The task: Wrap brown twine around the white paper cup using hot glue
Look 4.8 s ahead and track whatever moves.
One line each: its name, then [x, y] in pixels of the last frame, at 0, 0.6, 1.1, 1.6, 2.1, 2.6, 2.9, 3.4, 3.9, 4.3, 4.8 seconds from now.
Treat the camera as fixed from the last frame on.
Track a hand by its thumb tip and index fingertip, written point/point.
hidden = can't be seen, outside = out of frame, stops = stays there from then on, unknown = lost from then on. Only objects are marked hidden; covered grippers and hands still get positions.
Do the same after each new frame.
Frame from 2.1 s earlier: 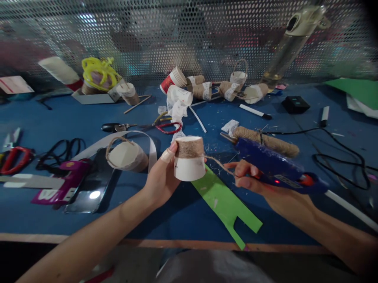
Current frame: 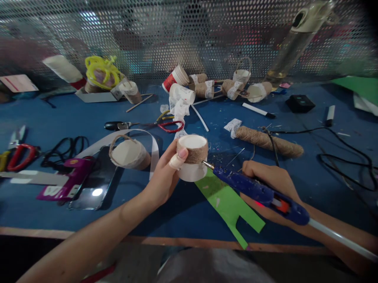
white paper cup partly wrapped in twine: [192, 158] [192, 157] [192, 158] [191, 158] [198, 162] [203, 166] [203, 166] [204, 168] [207, 171] [209, 172] [211, 172]
blue hot glue gun: [259, 193] [257, 192] [258, 191] [256, 187] [270, 168] [260, 169] [262, 169] [260, 163] [254, 159] stops
left hand: [184, 146]/[196, 141] [182, 146]/[195, 140] [182, 146]/[195, 142] [180, 143]/[194, 141] [191, 148]/[200, 146] [202, 158]/[205, 152] [201, 156]/[205, 151] [203, 154]/[205, 158] [204, 155]/[210, 155] [205, 156]/[212, 156] [206, 157]/[214, 156]
right hand: [243, 191]/[256, 190] [243, 191]/[257, 189] [243, 188]/[255, 187] [240, 183]/[257, 186] [237, 170]/[244, 168] [223, 185]/[232, 169] [227, 175]/[232, 170] [226, 172]/[236, 174] [227, 169]/[231, 172] stops

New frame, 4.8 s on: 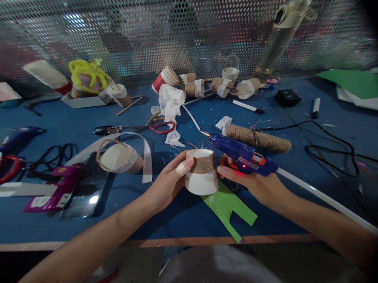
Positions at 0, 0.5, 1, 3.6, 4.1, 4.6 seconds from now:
white paper cup partly wrapped in twine: [201, 171] [202, 171] [200, 170] [201, 161] [202, 169] [198, 163]
left hand: [195, 157]/[205, 155] [196, 158]/[204, 154] [194, 156]/[204, 153] [159, 217]/[160, 206] [207, 183]/[203, 147] [204, 170]/[197, 146]
right hand: [217, 168]/[224, 171] [217, 168]/[227, 164] [215, 167]/[227, 163] [215, 169]/[227, 162] [218, 172]/[224, 160] [219, 174]/[222, 164]

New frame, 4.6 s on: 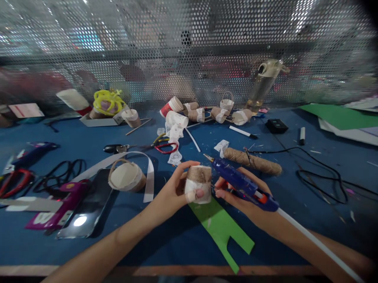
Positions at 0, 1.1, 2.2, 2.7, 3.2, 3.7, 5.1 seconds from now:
white paper cup partly wrapped in twine: [198, 184] [192, 181] [189, 177] [188, 176] [188, 176] [188, 177] [195, 181]
blue hot glue gun: [242, 183] [242, 195] [239, 207] [239, 201] [239, 200] [240, 200] [239, 188]
left hand: [204, 191]/[198, 167] [187, 168]/[187, 161] [187, 172]/[185, 161] [187, 170]/[184, 160] [184, 167]/[188, 160] [183, 167]/[191, 161] [196, 177]/[192, 164]
right hand: [218, 195]/[221, 186] [219, 200]/[223, 197] [234, 207]/[245, 202] [233, 201]/[245, 200] [232, 200]/[247, 201] [233, 202]/[246, 204] [214, 202]/[217, 185]

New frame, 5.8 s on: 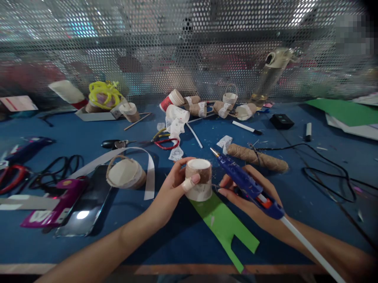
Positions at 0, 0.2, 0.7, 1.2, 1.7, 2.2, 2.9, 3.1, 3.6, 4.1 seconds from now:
white paper cup partly wrapped in twine: [198, 180] [199, 181] [201, 184] [204, 186] [206, 188] [206, 187] [203, 188] [202, 184] [200, 183] [195, 177]
blue hot glue gun: [247, 184] [249, 180] [249, 173] [246, 173] [244, 172] [243, 171] [240, 173] [240, 172] [241, 173] [244, 181]
left hand: [199, 174]/[195, 162] [200, 173]/[196, 162] [201, 174]/[199, 166] [201, 176]/[204, 169] [202, 177]/[204, 169] [202, 179]/[204, 169] [204, 179]/[209, 172] [199, 173]/[204, 166] [203, 176]/[206, 169] [192, 166]/[199, 165]
right hand: [221, 193]/[227, 185] [222, 189]/[228, 183] [220, 184]/[230, 182] [220, 184]/[227, 186] [220, 184]/[228, 186] [220, 184]/[229, 185] [219, 185]/[230, 177] [218, 183]/[230, 176] [217, 184]/[227, 180] [222, 188]/[226, 184]

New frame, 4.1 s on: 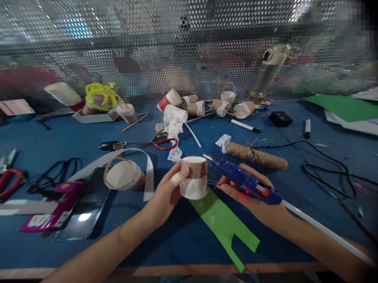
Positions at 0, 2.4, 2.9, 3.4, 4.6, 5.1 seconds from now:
white paper cup partly wrapped in twine: [194, 178] [189, 173] [186, 173] [186, 173] [196, 177] [199, 179]
blue hot glue gun: [243, 180] hidden hidden [243, 188] [248, 173] [242, 167]
left hand: [190, 167]/[198, 165] [181, 164]/[188, 153] [176, 162]/[189, 157] [176, 161]/[188, 158] [193, 169]/[196, 162] [195, 171]/[199, 163]

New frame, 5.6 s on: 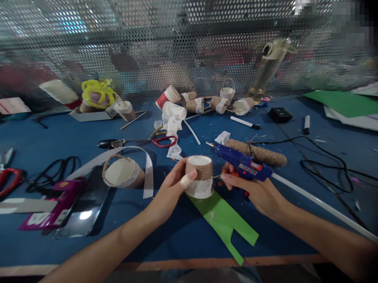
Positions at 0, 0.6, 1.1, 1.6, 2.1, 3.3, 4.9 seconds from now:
white paper cup partly wrapped in twine: [199, 177] [199, 177] [201, 179] [203, 180] [204, 182] [194, 177] [185, 170]
left hand: [196, 169]/[199, 161] [198, 170]/[197, 164] [200, 172]/[199, 165] [201, 174]/[202, 168] [201, 174]/[205, 168] [186, 164]/[196, 163] [180, 159]/[186, 155]
right hand: [220, 175]/[228, 176] [222, 173]/[227, 176] [221, 174]/[228, 175] [221, 176]/[228, 178] [220, 178]/[224, 182] [223, 164]/[230, 160] unknown

